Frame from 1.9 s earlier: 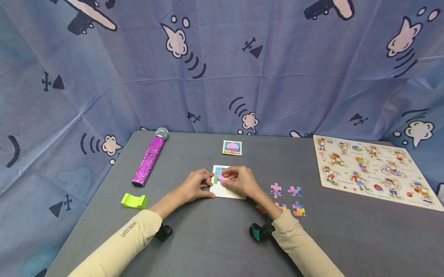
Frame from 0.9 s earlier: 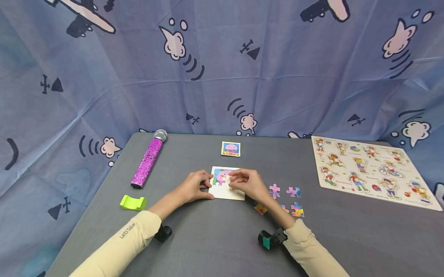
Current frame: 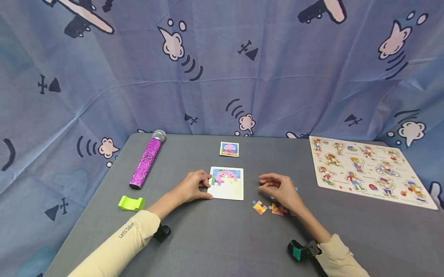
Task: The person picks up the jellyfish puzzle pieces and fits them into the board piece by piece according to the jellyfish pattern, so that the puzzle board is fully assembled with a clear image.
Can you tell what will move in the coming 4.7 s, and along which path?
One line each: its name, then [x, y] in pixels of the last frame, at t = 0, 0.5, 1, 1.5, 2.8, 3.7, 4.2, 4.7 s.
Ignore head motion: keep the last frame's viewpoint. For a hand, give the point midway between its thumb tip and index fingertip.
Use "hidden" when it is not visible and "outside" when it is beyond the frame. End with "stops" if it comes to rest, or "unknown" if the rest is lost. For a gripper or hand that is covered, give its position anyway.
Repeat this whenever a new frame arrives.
pink and purple jigsaw piece: [273, 191] [273, 191] [273, 190] [273, 184] [264, 184] [262, 178] [255, 179] [248, 177]
right hand: [267, 183] [278, 189] [281, 190] [282, 184] [274, 185] [272, 180] [265, 179] [258, 178]

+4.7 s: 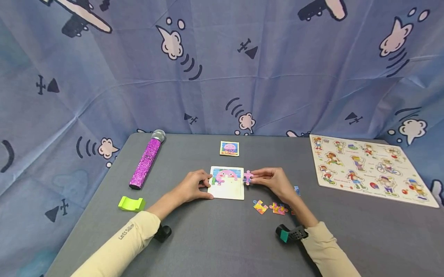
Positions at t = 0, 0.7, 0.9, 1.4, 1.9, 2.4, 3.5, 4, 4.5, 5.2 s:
pink and purple jigsaw piece: [248, 177] [233, 177] [229, 177] [226, 180] stops
right hand: [259, 177] [243, 177] [240, 179] [236, 180] [236, 181] [235, 179] [249, 174] [263, 174] [274, 173] [297, 178]

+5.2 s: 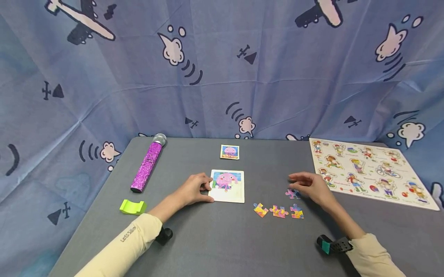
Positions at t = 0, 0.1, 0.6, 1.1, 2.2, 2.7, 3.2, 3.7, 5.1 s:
pink and blue jigsaw piece: [293, 194] [293, 194] [293, 193] [293, 191] [268, 187] [255, 186] [242, 184] [236, 183] [235, 184]
right hand: [297, 181] [299, 184] [303, 193] [304, 192] [281, 187] [266, 185] [253, 183] [246, 183] [246, 183]

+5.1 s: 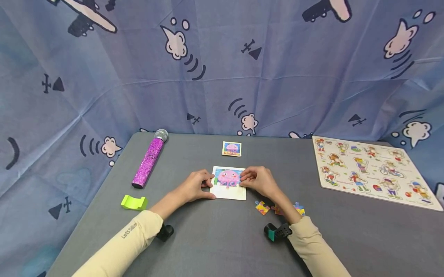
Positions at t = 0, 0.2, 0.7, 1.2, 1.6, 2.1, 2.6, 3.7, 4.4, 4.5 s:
yellow corner jigsaw piece: [263, 208] [263, 208] [263, 208] [263, 208] [263, 208] [263, 208] [262, 198] [263, 193] [256, 188] [253, 188]
right hand: [248, 180] [248, 181] [245, 182] [250, 180] [262, 189] [271, 203] [271, 197] [274, 194] [266, 189] [264, 189]

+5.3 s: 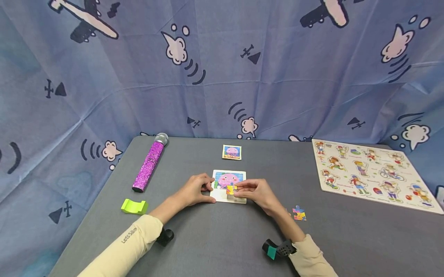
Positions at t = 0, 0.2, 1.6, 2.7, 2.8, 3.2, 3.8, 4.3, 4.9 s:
yellow corner jigsaw piece: [232, 190] [226, 189] [218, 193] stops
right hand: [243, 191] [237, 190] [229, 192] [233, 188] [236, 188] [255, 191] [282, 199] [289, 210] [292, 213]

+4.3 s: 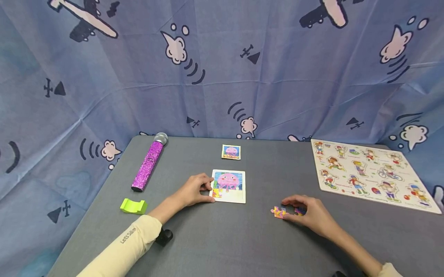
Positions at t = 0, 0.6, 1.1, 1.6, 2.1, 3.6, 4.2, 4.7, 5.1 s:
pink and orange jigsaw piece: [280, 212] [280, 213] [277, 207] [273, 199] [263, 197] [233, 192] [227, 193] stops
right hand: [288, 209] [291, 213] [287, 207] [284, 199] [274, 197] [243, 193] [237, 193] stops

